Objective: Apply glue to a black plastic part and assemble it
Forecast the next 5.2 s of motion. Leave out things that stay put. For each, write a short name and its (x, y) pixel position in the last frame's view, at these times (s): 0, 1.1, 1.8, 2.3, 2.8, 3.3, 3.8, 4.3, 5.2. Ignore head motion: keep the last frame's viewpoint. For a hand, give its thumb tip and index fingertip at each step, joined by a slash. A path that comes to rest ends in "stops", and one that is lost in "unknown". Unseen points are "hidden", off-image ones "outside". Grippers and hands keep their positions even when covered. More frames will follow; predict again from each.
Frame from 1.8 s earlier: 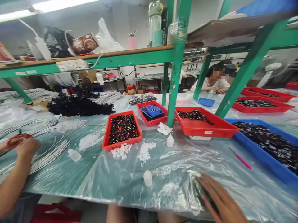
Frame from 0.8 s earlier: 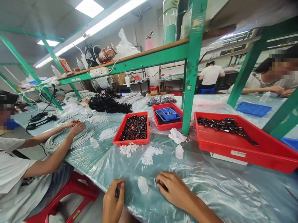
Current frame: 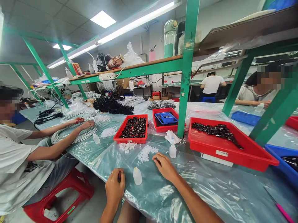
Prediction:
glossy black plastic part: hidden hidden hidden (137, 116) (151, 143) (156, 152) (154, 151) (151, 143) (151, 142)
left hand: (123, 170)/(121, 172) (123, 152)/(121, 152) (137, 127)/(136, 128) (133, 112)/(136, 114) (149, 141)/(147, 140) (154, 154)/(153, 152) (154, 151)/(154, 153) (151, 143)/(151, 144) (152, 142)/(151, 143)

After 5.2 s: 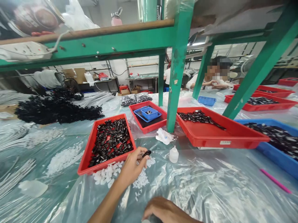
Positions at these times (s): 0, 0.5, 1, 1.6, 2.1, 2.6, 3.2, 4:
translucent glue bottle with yellow nozzle: (146, 221) (165, 189) (197, 132) (207, 133) (218, 133) (216, 133) (224, 133) (224, 133)
glossy black plastic part: (147, 154) (140, 120) (143, 132) (147, 138) (156, 144) (158, 144) (159, 145) (161, 147)
left hand: (149, 154)/(147, 154) (142, 123)/(145, 117) (141, 136)/(146, 122) (145, 141)/(151, 127) (147, 147)/(157, 133) (151, 146)/(160, 133) (155, 153)/(160, 134) (155, 154)/(162, 134)

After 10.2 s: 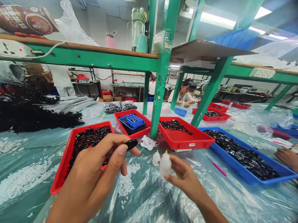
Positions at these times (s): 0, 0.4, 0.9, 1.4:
translucent glue bottle with yellow nozzle: (165, 165) (146, 198) stops
glossy black plastic part: (131, 144) (127, 145) (137, 143) (145, 145)
left hand: (126, 145)/(131, 145) (121, 146)/(128, 146) (132, 144)/(137, 148) (140, 146)/(146, 151)
right hand: (163, 172)/(161, 156) (147, 205)/(147, 184) (149, 178)/(156, 183) (154, 139)/(152, 142)

